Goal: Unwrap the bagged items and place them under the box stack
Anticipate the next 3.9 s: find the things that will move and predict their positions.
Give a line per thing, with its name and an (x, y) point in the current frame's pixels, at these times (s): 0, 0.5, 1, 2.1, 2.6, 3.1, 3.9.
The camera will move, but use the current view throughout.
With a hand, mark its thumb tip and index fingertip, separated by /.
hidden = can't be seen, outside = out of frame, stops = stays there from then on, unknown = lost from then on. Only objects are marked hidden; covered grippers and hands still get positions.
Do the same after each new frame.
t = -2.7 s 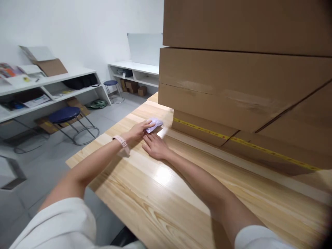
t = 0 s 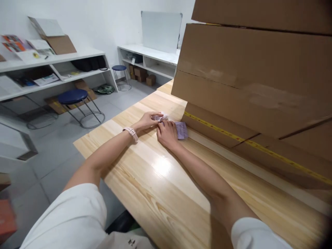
purple packet: (180, 130) (250, 196) (246, 204) (244, 208) (252, 222) (251, 218) (236, 205)
small clear bag with pinkish item: (161, 118) (211, 169) (263, 172) stops
clear plastic wrap: (180, 130) (250, 196) (246, 204) (244, 207) (260, 224) (272, 231) (238, 206)
left hand: (160, 124)/(164, 117) (198, 170)/(213, 166) (239, 187)/(261, 189) (235, 205)/(248, 194) (240, 235)/(264, 203) (241, 230)/(262, 211) (224, 197)/(217, 186)
right hand: (158, 129)/(158, 128) (214, 188)/(209, 179) (287, 216)/(279, 200) (254, 232)/(275, 210) (305, 242)/(303, 240) outside (251, 236)/(254, 213)

